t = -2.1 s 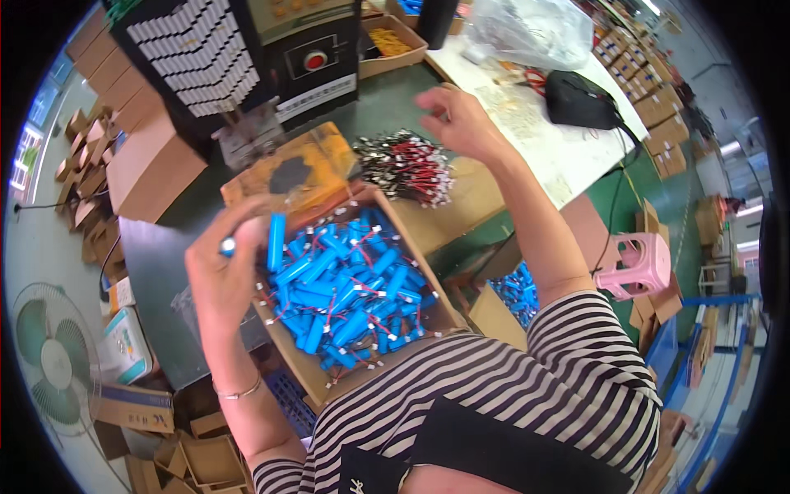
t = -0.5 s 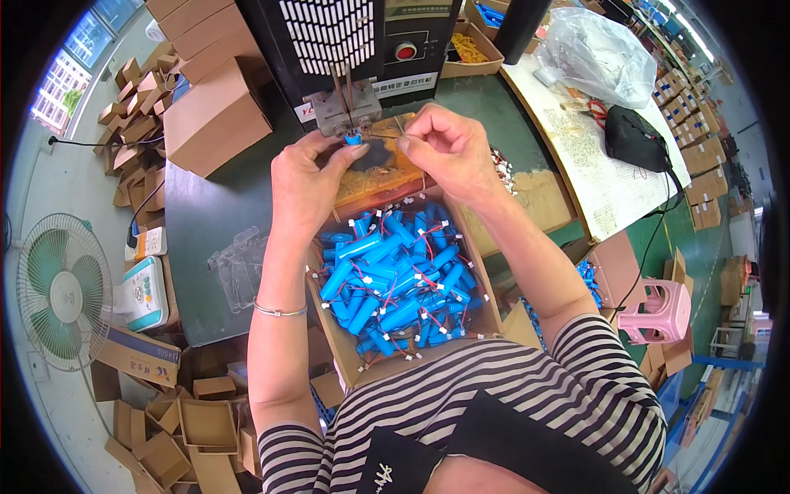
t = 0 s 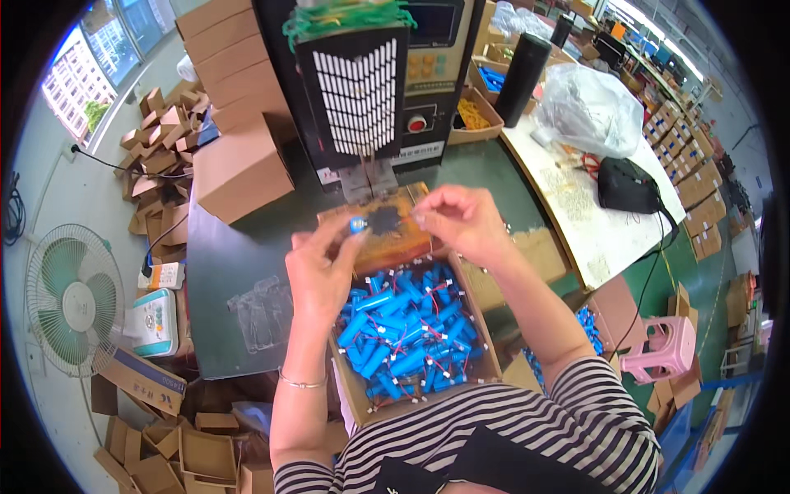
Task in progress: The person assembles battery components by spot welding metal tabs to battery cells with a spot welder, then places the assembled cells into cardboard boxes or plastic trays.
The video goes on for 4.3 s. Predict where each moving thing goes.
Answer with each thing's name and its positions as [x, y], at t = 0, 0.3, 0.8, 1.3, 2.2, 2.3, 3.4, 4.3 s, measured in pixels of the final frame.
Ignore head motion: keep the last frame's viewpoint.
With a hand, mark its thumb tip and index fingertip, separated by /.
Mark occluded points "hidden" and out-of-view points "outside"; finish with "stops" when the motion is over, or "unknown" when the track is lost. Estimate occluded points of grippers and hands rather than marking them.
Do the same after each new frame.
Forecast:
blue battery cell: [358, 226] [326, 221] [345, 215] [368, 206] hidden hidden hidden hidden
red and black wire lead with connector: [417, 215] [399, 237] [382, 231] [383, 205] hidden hidden hidden hidden
cardboard box of upright blue cells: [242, 174] [242, 174] [242, 174] [242, 174] [242, 174] [242, 174] [243, 320] [266, 310]
cardboard box lid: [236, 162] [236, 162] [236, 162] [236, 162] [236, 162] [236, 162] [237, 315] [160, 310]
left hand: [358, 238]/[348, 220] [330, 227]/[322, 216] [347, 227]/[341, 209] [368, 217]/[361, 210] [250, 220]/[258, 212] [241, 212]/[254, 208] [232, 349]/[251, 354] [229, 288]/[211, 286]
right hand: [415, 220]/[414, 216] [410, 241]/[417, 231] [394, 236]/[399, 236] [389, 208]/[397, 208] [413, 240]/[406, 220] [413, 239]/[407, 220] [414, 238]/[410, 226] [169, 325]/[160, 321]

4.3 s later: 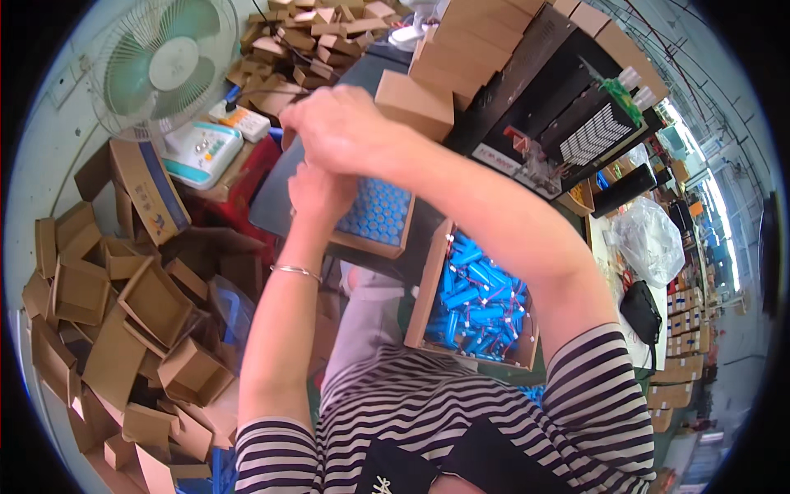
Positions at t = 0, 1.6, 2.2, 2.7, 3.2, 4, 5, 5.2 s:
cardboard box of upright blue cells: [364, 210] [359, 186] stops
clear plastic sheet: hidden [344, 190] [101, 201] [144, 236] stops
left hand: [352, 168]/[331, 155] [147, 255]/[145, 242] [97, 280]/[70, 245] [378, 229]/[379, 197] [360, 229]/[370, 207] [356, 233]/[375, 211] [361, 232]/[372, 211] [362, 231]/[372, 209]
right hand: [312, 141]/[298, 131] [355, 213]/[353, 191] [402, 213]/[399, 205] [389, 222]/[389, 214] [388, 212]/[392, 202] [393, 214]/[392, 206] [388, 219]/[386, 207] [389, 213]/[385, 201]

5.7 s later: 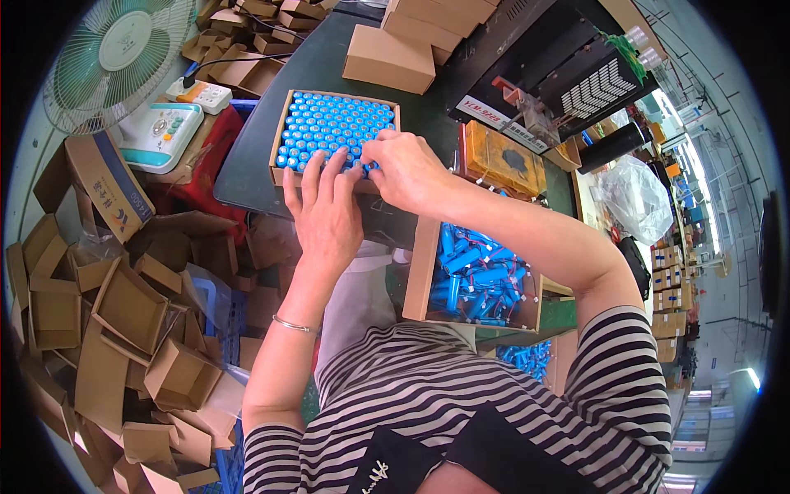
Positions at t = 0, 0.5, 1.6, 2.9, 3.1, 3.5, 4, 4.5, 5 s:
bunch of blue battery cells: [368, 165] [377, 173] [368, 218] [352, 209] [357, 194] [415, 179] [488, 142] [476, 155] [489, 150]
red and black wire lead with connector: hidden hidden hidden hidden hidden hidden [540, 225] [562, 224] [585, 223]
left hand: [346, 196]/[355, 171] [348, 217]/[335, 190] [363, 223]/[359, 196] [336, 183]/[363, 181] [360, 179]/[376, 176] [429, 166]/[429, 163] [504, 162]/[494, 147] [492, 167]/[478, 141] [500, 166]/[496, 147]
right hand: [375, 171]/[370, 162] [404, 191]/[391, 172] [367, 155]/[360, 151] [371, 217]/[362, 198] [384, 237]/[378, 200] [474, 268]/[474, 237] [545, 229]/[545, 229] [546, 236]/[549, 236] [589, 227]/[587, 227]

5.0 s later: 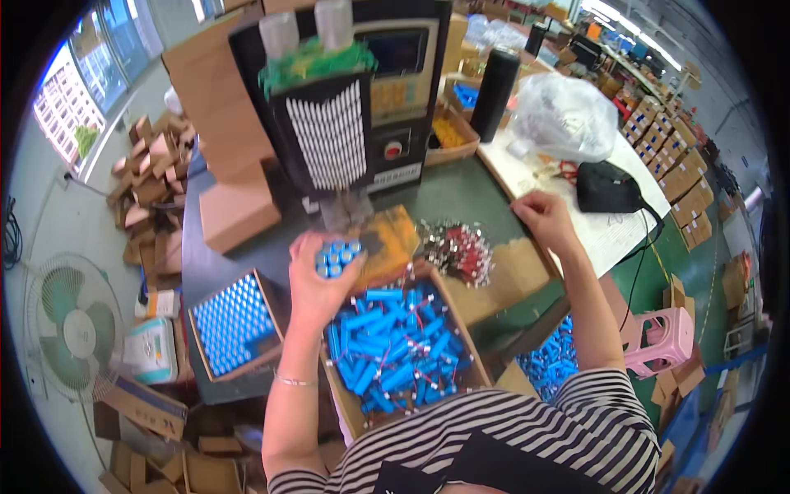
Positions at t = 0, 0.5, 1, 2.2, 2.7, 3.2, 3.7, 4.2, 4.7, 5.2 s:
bunch of blue battery cells: [336, 257] [333, 259] [333, 247] [348, 310] [328, 258] [329, 249] [330, 247] [321, 262] [318, 256] [328, 255]
red and black wire lead with connector: [511, 207] [400, 250] [396, 237] [374, 287] [370, 240] [359, 235] [361, 235] hidden hidden hidden
red and black wire lead with connector: hidden hidden hidden hidden hidden hidden hidden [485, 241] [500, 224] [400, 242]
left hand: [358, 260]/[341, 246] [358, 261]/[337, 247] [357, 249]/[329, 230] [336, 282]/[354, 284] [353, 259]/[327, 246] [352, 248]/[326, 231] [351, 252]/[329, 236] [354, 261]/[337, 253] [348, 250]/[327, 251] [355, 256]/[331, 252]
right hand: [518, 208]/[517, 208] [400, 243]/[406, 243] [392, 230]/[398, 228] [384, 285]/[391, 280] [372, 244]/[376, 243] [358, 237]/[364, 236] [363, 237]/[367, 234] [491, 239]/[495, 238] [510, 227]/[508, 225] [402, 242]/[407, 246]

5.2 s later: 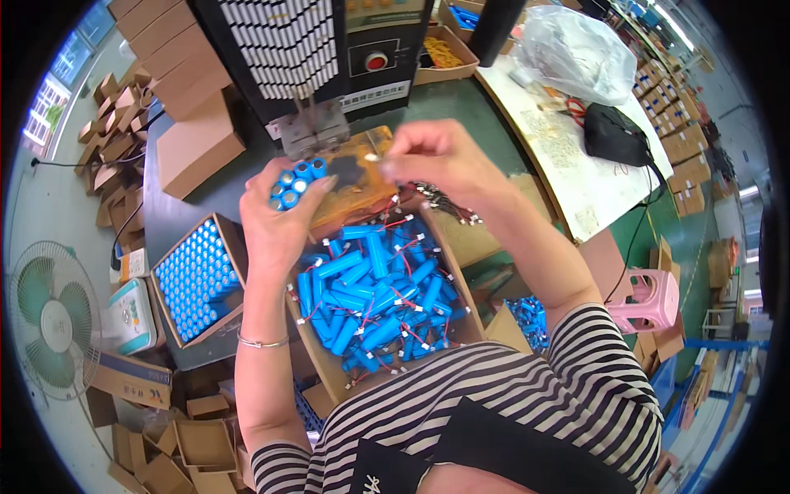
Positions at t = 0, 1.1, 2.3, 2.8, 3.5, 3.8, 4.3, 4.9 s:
bunch of blue battery cells: [295, 184] [285, 203] [299, 188] [302, 176] [296, 204] [293, 199] stops
red and black wire lead with connector: [385, 165] [347, 171] [338, 164] [337, 155] hidden hidden hidden hidden
red and black wire lead with connector: hidden hidden hidden hidden [483, 157] [469, 150] [499, 146] [463, 144]
left hand: [328, 184]/[299, 180] [321, 196]/[296, 180] [328, 187]/[304, 174] [329, 176]/[295, 156] [337, 213]/[323, 194] [324, 199]/[313, 182] [320, 190]/[311, 174] [324, 188]/[306, 178]
right hand: [388, 166]/[394, 170] [342, 176]/[348, 180] [346, 164]/[346, 165] [335, 158]/[341, 167] [485, 151]/[485, 146] [479, 157]/[481, 154] [506, 137]/[505, 137] [467, 148]/[463, 147]

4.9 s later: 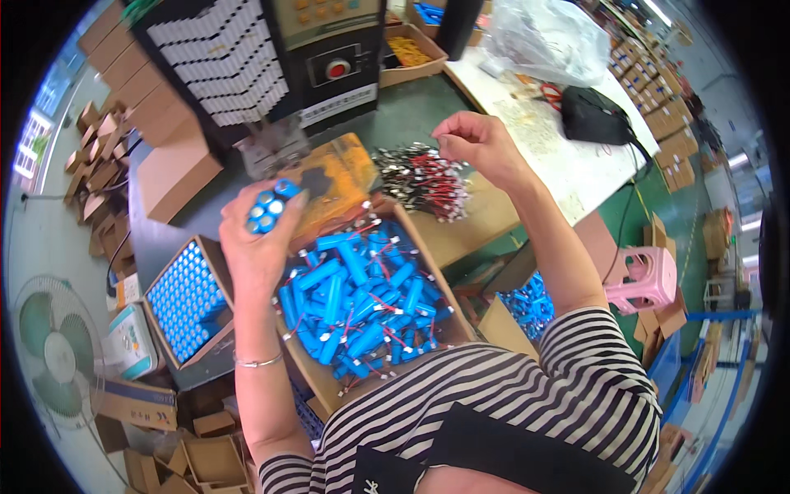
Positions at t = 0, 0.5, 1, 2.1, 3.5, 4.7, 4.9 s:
bunch of blue battery cells: [269, 207] [275, 201] [278, 189] [234, 240] [279, 248] [273, 196] [276, 187]
red and black wire lead with connector: [437, 142] [324, 180] [317, 166] [328, 199] [362, 235] hidden hidden
left hand: [299, 200]/[282, 192] [305, 198]/[286, 185] [304, 189]/[282, 184] [267, 223]/[251, 214] [323, 238]/[313, 218] [302, 194]/[285, 181] [308, 183]/[291, 172]
right hand: [441, 146]/[438, 144] [327, 179]/[324, 173] [318, 168]/[324, 173] [335, 212]/[316, 181] [400, 115]/[389, 119] [337, 171]/[340, 171] [335, 164]/[339, 164]

